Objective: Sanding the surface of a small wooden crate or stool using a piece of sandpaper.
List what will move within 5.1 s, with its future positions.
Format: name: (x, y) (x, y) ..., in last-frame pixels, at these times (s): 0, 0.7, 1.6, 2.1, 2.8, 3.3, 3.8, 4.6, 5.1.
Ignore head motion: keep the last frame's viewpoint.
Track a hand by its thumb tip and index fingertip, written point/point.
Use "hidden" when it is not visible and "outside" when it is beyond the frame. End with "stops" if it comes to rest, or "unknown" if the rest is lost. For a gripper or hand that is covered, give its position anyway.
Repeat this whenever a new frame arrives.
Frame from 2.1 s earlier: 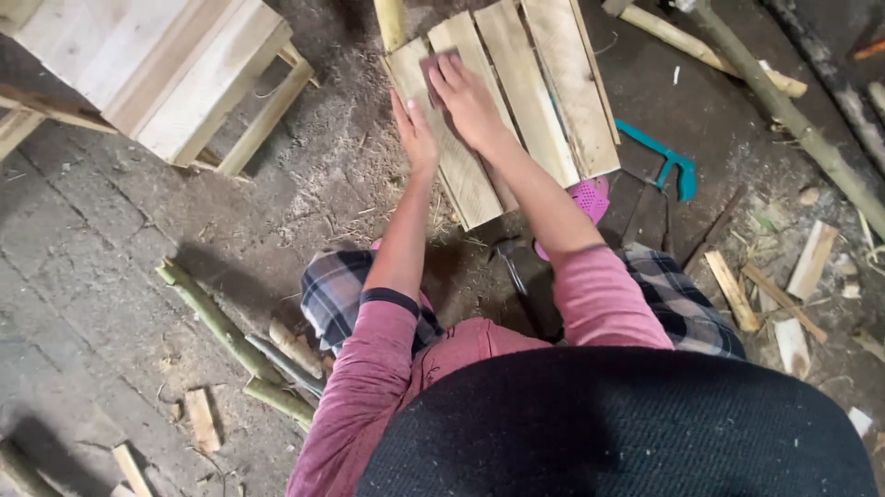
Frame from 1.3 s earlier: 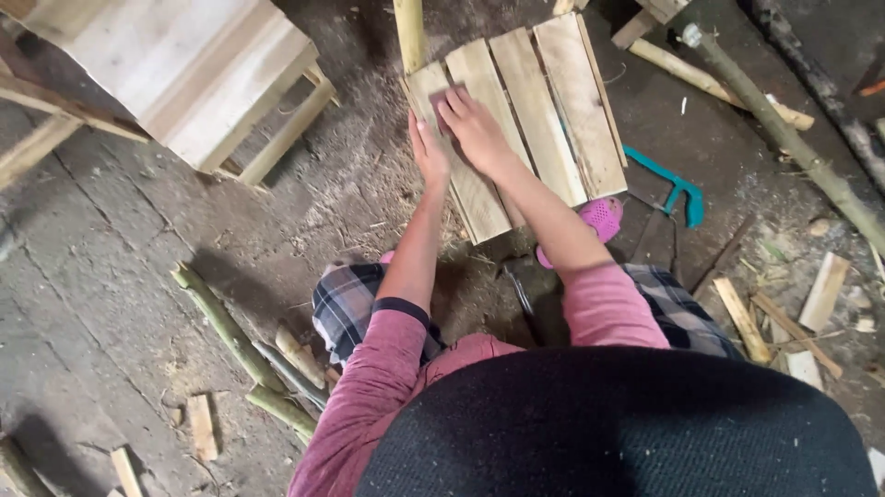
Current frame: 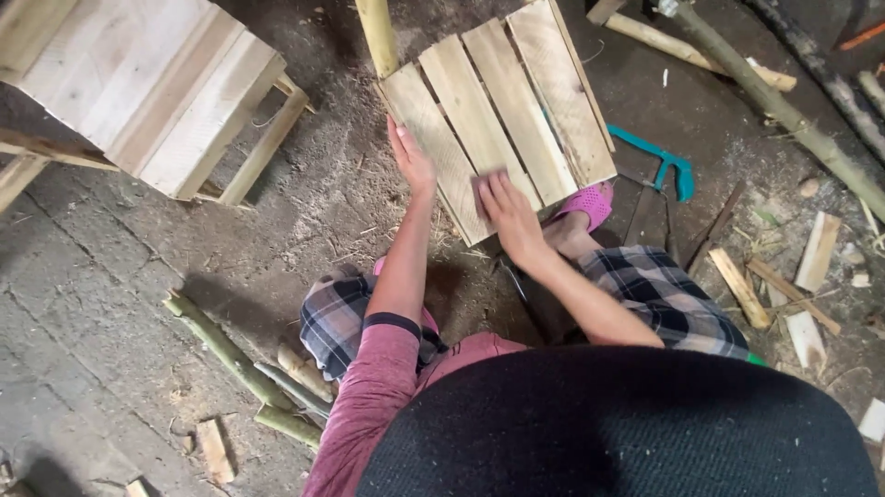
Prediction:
reddish-brown sandpaper: (491, 191) (477, 207) (459, 140) (481, 213) (466, 199) (413, 89) (426, 137) (483, 171) (457, 121)
left hand: (402, 126)/(391, 113) (401, 125)/(389, 114) (399, 127)/(387, 115) (401, 125)/(389, 113) (394, 123)/(383, 113) (397, 116)/(379, 109) (392, 121)/(384, 106) (424, 108)/(369, 101) (430, 121)/(369, 107)
right hand: (491, 209)/(481, 184) (485, 231)/(469, 203) (457, 160)/(444, 130) (483, 237)/(472, 208) (467, 215)/(454, 190) (410, 104)/(401, 84) (432, 156)/(412, 133) (492, 195)/(471, 169) (457, 143)/(446, 117)

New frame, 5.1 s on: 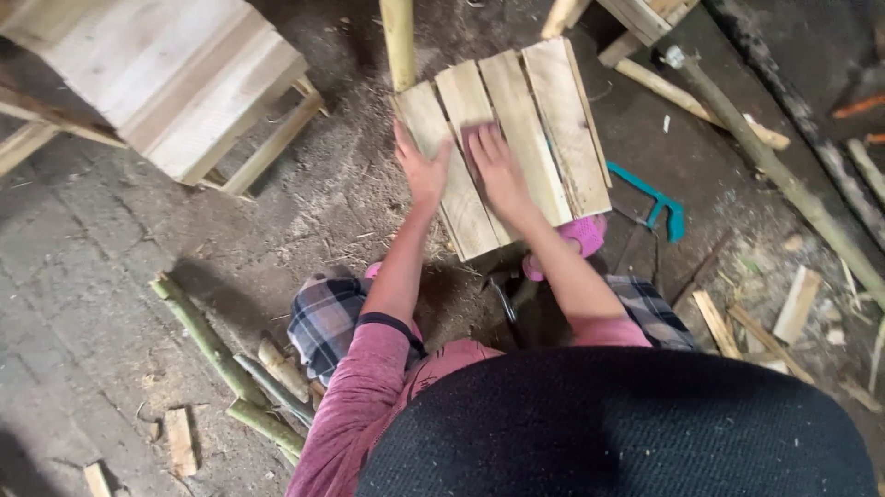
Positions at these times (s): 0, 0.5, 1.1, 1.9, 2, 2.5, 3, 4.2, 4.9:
reddish-brown sandpaper: (481, 142) (461, 87) (534, 210) (533, 200) (536, 204) (508, 120) (580, 157) (580, 93) (535, 68)
left hand: (454, 139)/(397, 118) (421, 133)/(390, 120) (431, 141)/(393, 117) (443, 143)/(432, 140) (447, 142)/(415, 128) (431, 136)/(386, 123) (430, 135)/(389, 128) stops
right hand: (479, 163)/(471, 138) (462, 110)/(453, 83) (539, 235)/(527, 207) (532, 221)/(521, 196) (532, 223)/(523, 199) (502, 143)/(499, 115) (578, 182)/(573, 154) (575, 114)/(568, 83) (530, 87)/(525, 62)

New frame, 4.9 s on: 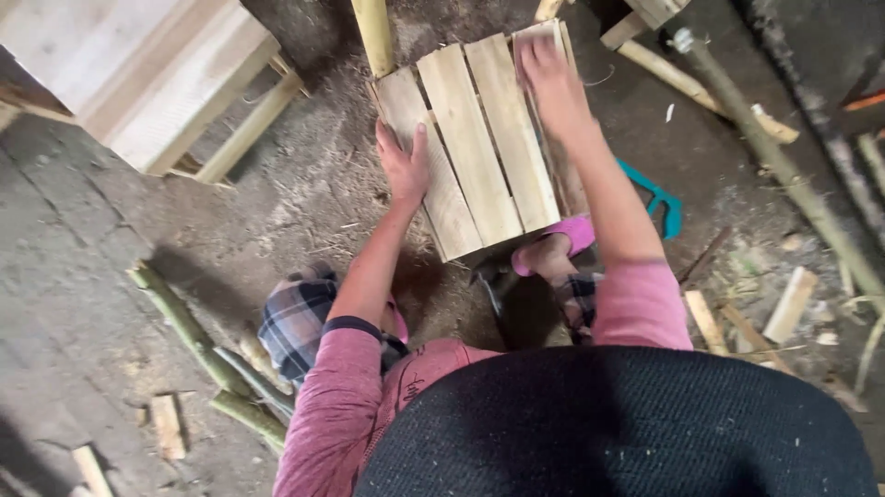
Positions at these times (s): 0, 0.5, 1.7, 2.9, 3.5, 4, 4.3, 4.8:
reddish-brown sandpaper: (534, 52) (560, 197) (593, 95) (565, 168) (530, 221) (532, 159) (526, 206) (526, 231)
small wooden chair with four-slat seat: (483, 141) (483, 141) (493, 145) (460, 171) (447, 164) (454, 156) stops
left hand: (423, 129)/(380, 120) (428, 133)/(383, 125) (421, 147)/(392, 153) (395, 128)/(374, 130) (492, 189)/(467, 147) (506, 202)/(504, 167) stops
right hand: (527, 74)/(522, 46) (563, 223)/(553, 194) (614, 98)/(590, 93) (587, 178)/(557, 169) (521, 226)/(533, 202) (535, 154)/(530, 138) (527, 211)/(526, 188) (530, 233)/(526, 212)

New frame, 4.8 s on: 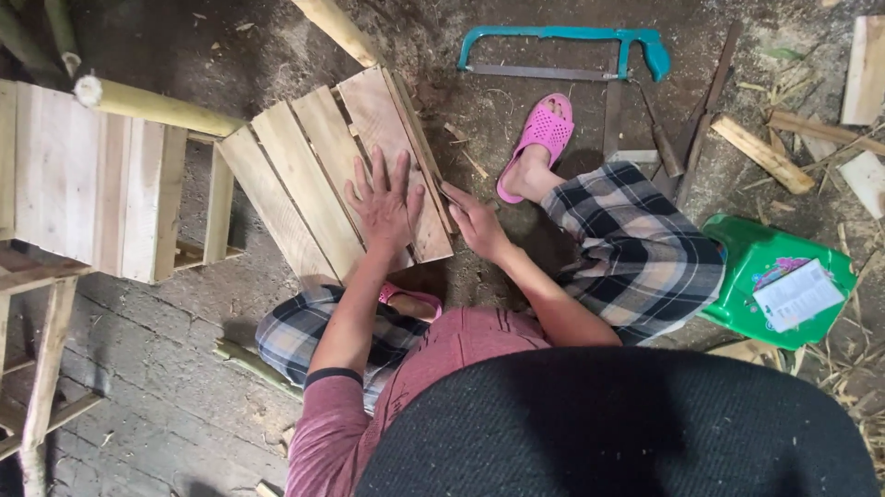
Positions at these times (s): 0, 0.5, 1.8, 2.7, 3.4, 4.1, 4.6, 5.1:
reddish-brown sandpaper: (448, 207) hidden hidden hidden (422, 117) (434, 171) (450, 219) (432, 167)
left hand: (422, 187)/(405, 152) (421, 186)/(405, 153) (432, 181)/(419, 149) (426, 175)/(406, 148) (424, 173)/(399, 142) (402, 174)/(368, 152) (402, 170)/(374, 146) (402, 169)/(379, 145)
right hand: (451, 209)/(440, 188) (433, 166)/(417, 148) (467, 213)/(457, 194) (410, 125)/(417, 89) (416, 118)/(426, 88) (433, 183)/(413, 162) (460, 241)/(433, 220) (421, 178)/(407, 160)

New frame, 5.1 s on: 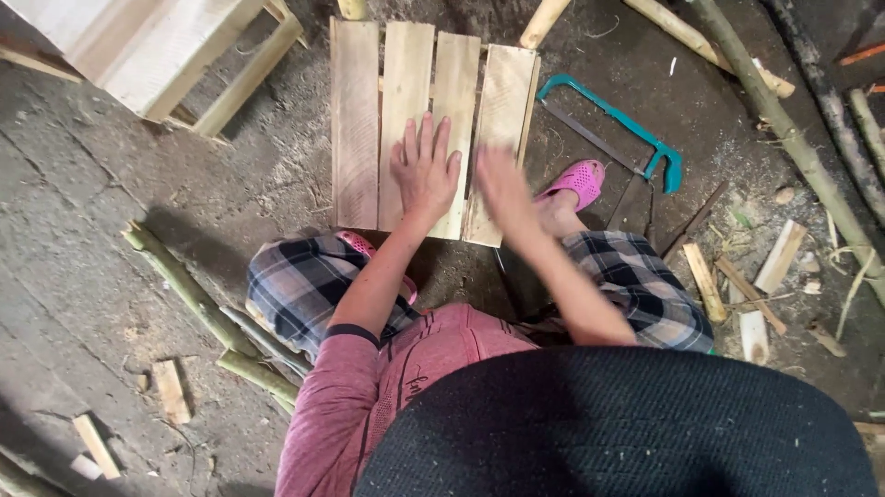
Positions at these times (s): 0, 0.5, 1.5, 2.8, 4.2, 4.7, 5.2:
reddish-brown sandpaper: (492, 163) (494, 86) (497, 167) (503, 112) (495, 69) (468, 140) (471, 188)
left hand: (458, 151)/(448, 119) (455, 150)/(441, 115) (456, 152)/(433, 118) (458, 153)/(436, 117) (452, 152)/(432, 119) (446, 152)/(433, 123) (438, 154)/(430, 125)
right hand: (478, 168)/(471, 145) (497, 106)/(482, 73) (496, 175)/(482, 150) (489, 134)/(482, 99) (488, 91)/(479, 54) (464, 159)/(445, 129) (468, 208)/(459, 181)

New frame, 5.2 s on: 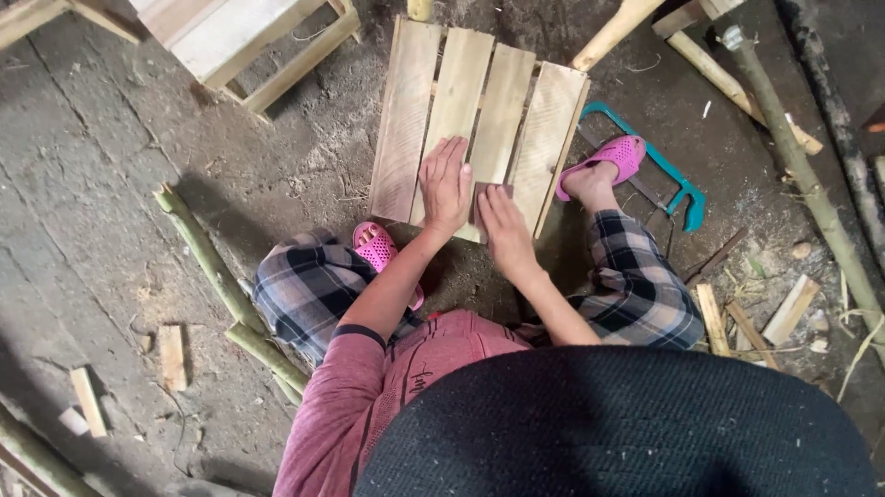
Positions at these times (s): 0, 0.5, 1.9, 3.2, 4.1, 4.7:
reddish-brown sandpaper: (492, 203) (507, 74) stops
left hand: (467, 166)/(463, 139) (562, 268)/(566, 241) (608, 323)/(611, 281) (607, 334)/(610, 312) (597, 329)/(602, 304) (579, 325)/(583, 309)
right hand: (487, 222)/(482, 194) (493, 102)/(496, 61) stops

